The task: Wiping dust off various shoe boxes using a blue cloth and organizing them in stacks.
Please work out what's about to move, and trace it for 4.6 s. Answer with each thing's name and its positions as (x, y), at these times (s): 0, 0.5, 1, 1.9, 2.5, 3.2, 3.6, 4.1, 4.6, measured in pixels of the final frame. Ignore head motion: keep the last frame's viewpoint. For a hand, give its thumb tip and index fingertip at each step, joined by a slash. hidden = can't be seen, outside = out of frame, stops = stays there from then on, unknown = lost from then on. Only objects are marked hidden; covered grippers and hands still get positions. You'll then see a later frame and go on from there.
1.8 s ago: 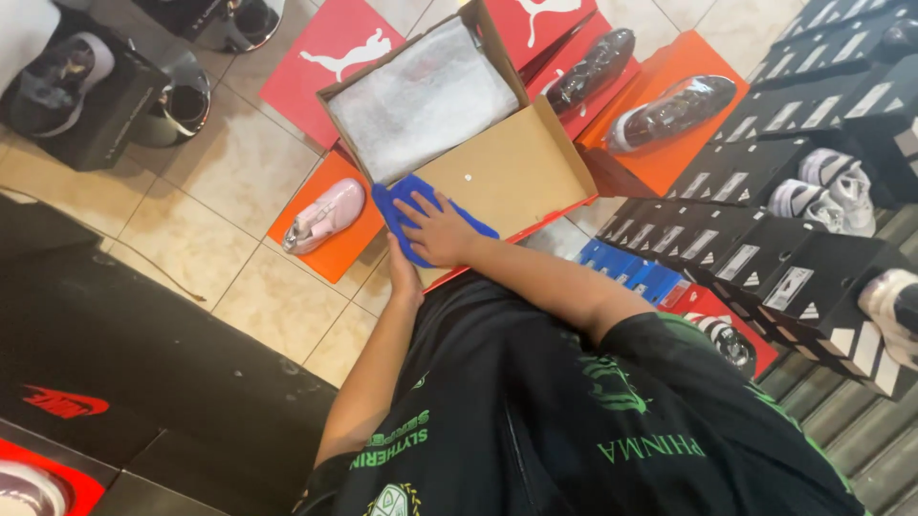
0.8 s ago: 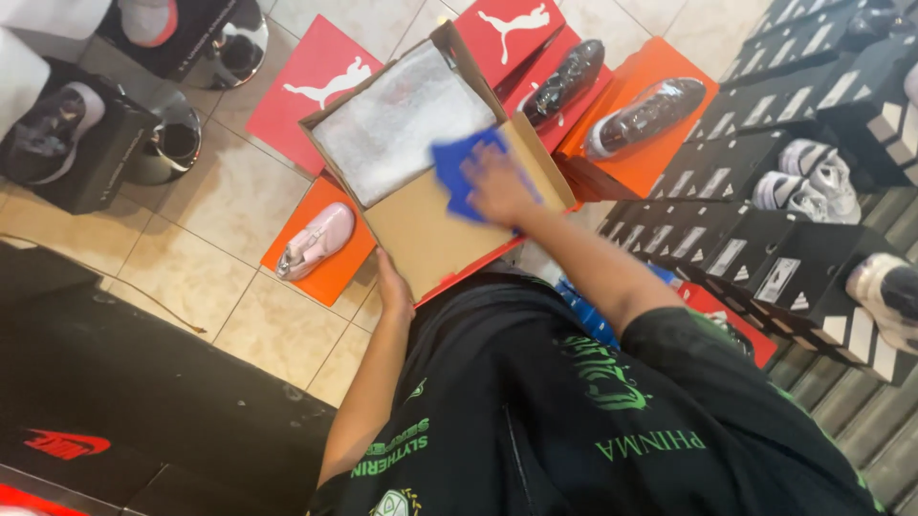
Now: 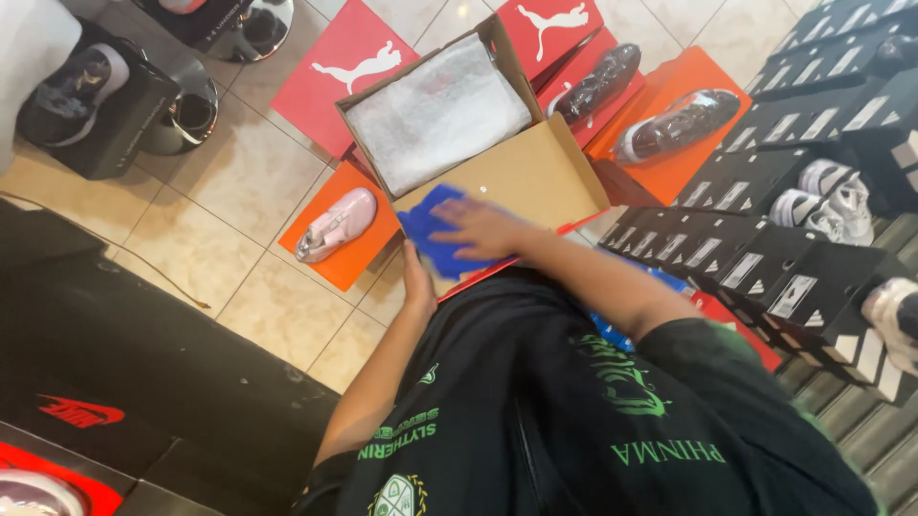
blue cloth: (445, 234) (430, 230) (491, 171) (437, 240) (446, 235) (435, 242) (489, 175) (506, 188) (438, 243)
right hand: (454, 252)/(432, 232) (430, 259)/(414, 238) (479, 195)/(475, 161) (449, 264)/(432, 247) (460, 265)/(436, 247) (443, 272)/(426, 251) (463, 201)/(459, 173) (502, 216)/(487, 187) (448, 270)/(427, 251)

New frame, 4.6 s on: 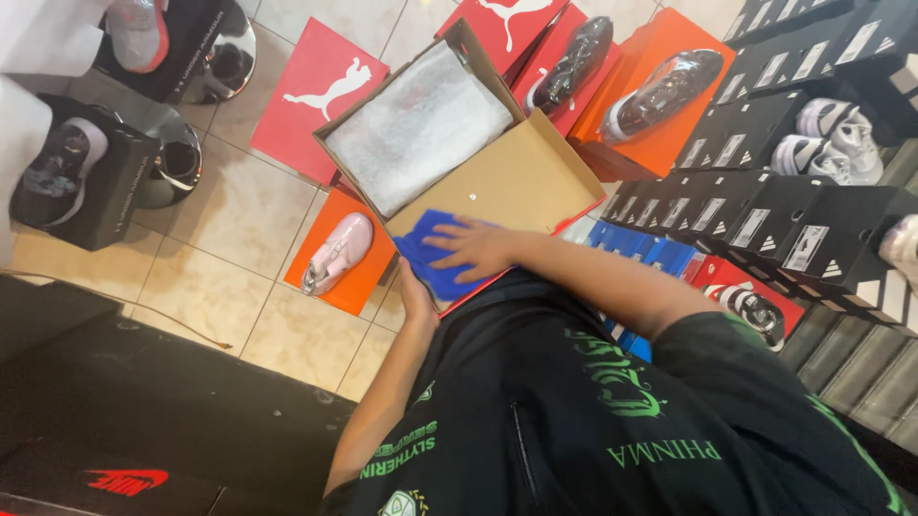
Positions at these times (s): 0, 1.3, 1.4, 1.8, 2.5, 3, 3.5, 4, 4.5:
blue cloth: (440, 254) (436, 255) (465, 227) (455, 219) (554, 154) (525, 152) (518, 170) (526, 248) (510, 340)
red Puma shoe box: (453, 165) (456, 170) (459, 172) (460, 168) (424, 124) (422, 122) (417, 133) (391, 242) (366, 362)
left hand: (401, 253)/(411, 255) (399, 248)/(411, 248) (401, 250)/(414, 253) (401, 249)/(406, 250) (342, 194)/(382, 208) (364, 165)/(345, 161) (354, 170)/(351, 173) (320, 312)/(314, 300) (302, 450)/(299, 421)
right hand: (455, 279)/(431, 263) (451, 277)/(428, 259) (481, 247)/(458, 225) (456, 237)/(444, 222) (531, 123)/(520, 121) (511, 109)/(526, 99) (510, 131)/(517, 119) (521, 202)/(513, 200) (484, 302)/(469, 290)

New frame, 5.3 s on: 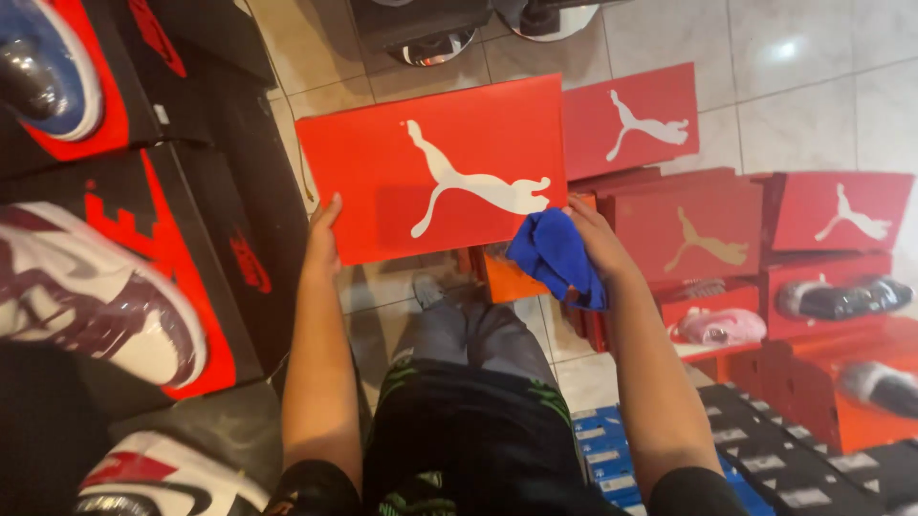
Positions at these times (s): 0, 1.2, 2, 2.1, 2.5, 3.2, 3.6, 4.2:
blue cloth: (555, 257) (462, 160) (472, 168) (473, 174) (484, 171) (658, 118) (673, 153) (666, 151)
red Puma shoe box: (435, 169) (404, 133) (414, 134) stops
left hand: (344, 190)/(343, 182) (361, 152)/(366, 150) (368, 143)/(365, 137) (368, 145)/(365, 140) (373, 165)/(357, 161) (524, 135)/(517, 125) (562, 133)/(550, 125) (554, 130)/(548, 125)
right hand: (549, 211)/(546, 194) (453, 147)/(452, 144) (470, 154)/(464, 146) (470, 157)/(466, 152) (472, 144)/(490, 138) (668, 111)/(662, 102) (677, 128)/(700, 122) (665, 127)/(693, 126)

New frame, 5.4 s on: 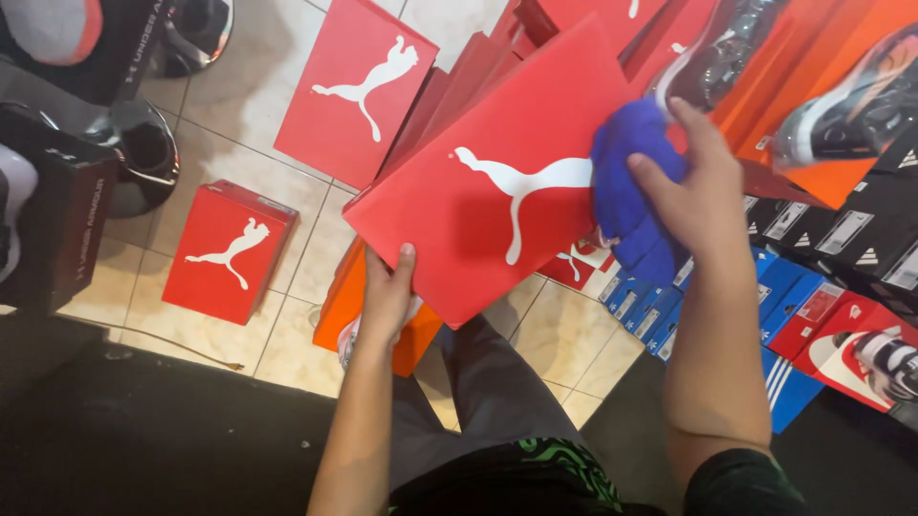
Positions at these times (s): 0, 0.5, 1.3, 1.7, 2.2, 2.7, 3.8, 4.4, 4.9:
blue cloth: (635, 186) (563, 99) (466, 219) (484, 143) (581, 104) (564, 150) (542, 172) (485, 160) (460, 233)
left hand: (411, 238)/(384, 224) (387, 202)/(336, 177) (374, 206)/(338, 177) (368, 205)/(336, 177) (364, 209)/(336, 179) (362, 222)/(337, 186) (348, 220)/(344, 193) (297, 288)/(322, 235) (303, 306)/(317, 260)
right hand: (634, 162)/(667, 102) (517, 167)/(537, 103) (471, 265)/(445, 221) (462, 203)/(453, 142) (527, 143)/(543, 74) (524, 200)/(532, 146) (521, 220)/(506, 169) (469, 210)/(444, 157) (461, 285)/(437, 246)

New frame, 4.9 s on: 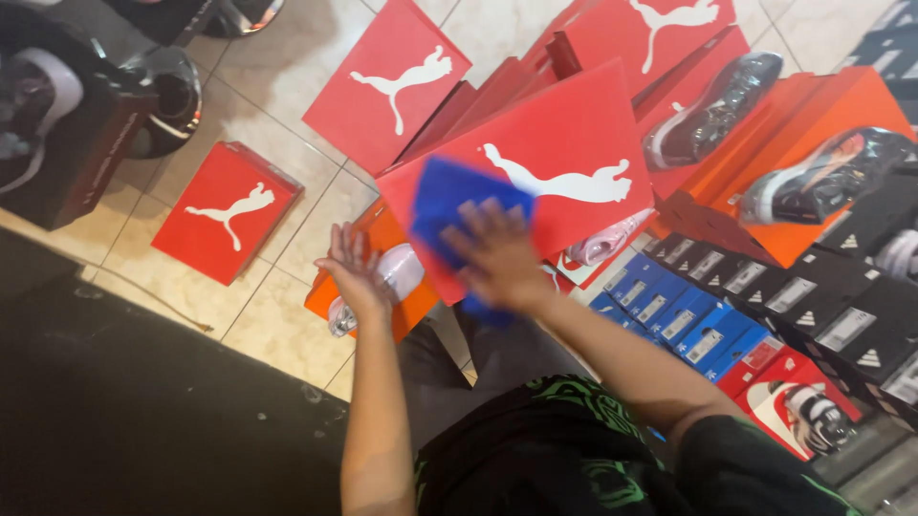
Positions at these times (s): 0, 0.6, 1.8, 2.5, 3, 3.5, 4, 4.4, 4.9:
blue cloth: (469, 222) (515, 203) (420, 197) (390, 203) (543, 107) (456, 167) (459, 160) (519, 135) (447, 176)
red Puma shoe box: (519, 179) (511, 180) (507, 188) (499, 191) (493, 197) (500, 192) (497, 191) (496, 192) (504, 187)
left hand: (313, 262)/(331, 225) (408, 212)/(372, 193) (424, 214)/(369, 201) (417, 215)/(394, 204) (421, 206)/(371, 192) stops
right hand: (461, 269)/(447, 230) (503, 248)/(495, 206) (380, 169)/(397, 166) (349, 193)/(380, 185) (494, 95)/(529, 103) (405, 158)/(442, 153) (405, 156)/(432, 147) (463, 111)/(492, 115) (411, 148)/(416, 129)

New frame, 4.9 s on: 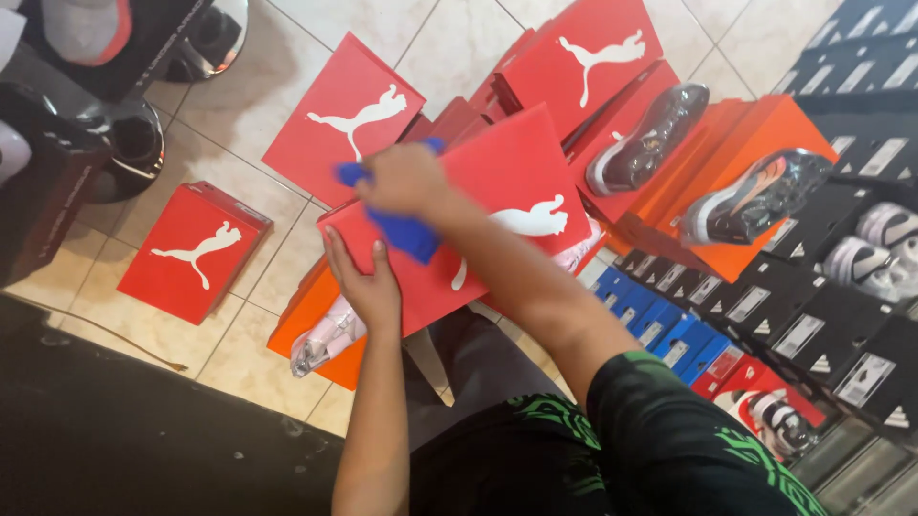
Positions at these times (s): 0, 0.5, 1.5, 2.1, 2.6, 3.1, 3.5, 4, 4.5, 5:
blue cloth: (399, 212) (547, 145) (370, 252) (426, 229) (543, 177) (545, 196) (544, 196) (522, 152) (520, 144) (540, 190)
left hand: (378, 245)/(329, 227) (348, 255)/(333, 227) (285, 305)/(311, 245) (356, 251)/(328, 236) (399, 248)/(341, 235) (396, 236)/(334, 232) (389, 239)/(328, 234) (386, 243)/(328, 240) stops
right hand: (360, 188)/(366, 169) (526, 183)/(530, 132) (373, 296)/(344, 254) (411, 270)/(407, 221) (540, 144)/(542, 130) (531, 162)/(534, 157) (533, 165)/(540, 160) (517, 118)/(526, 121) (522, 104)/(520, 124) (531, 149)/(537, 164)

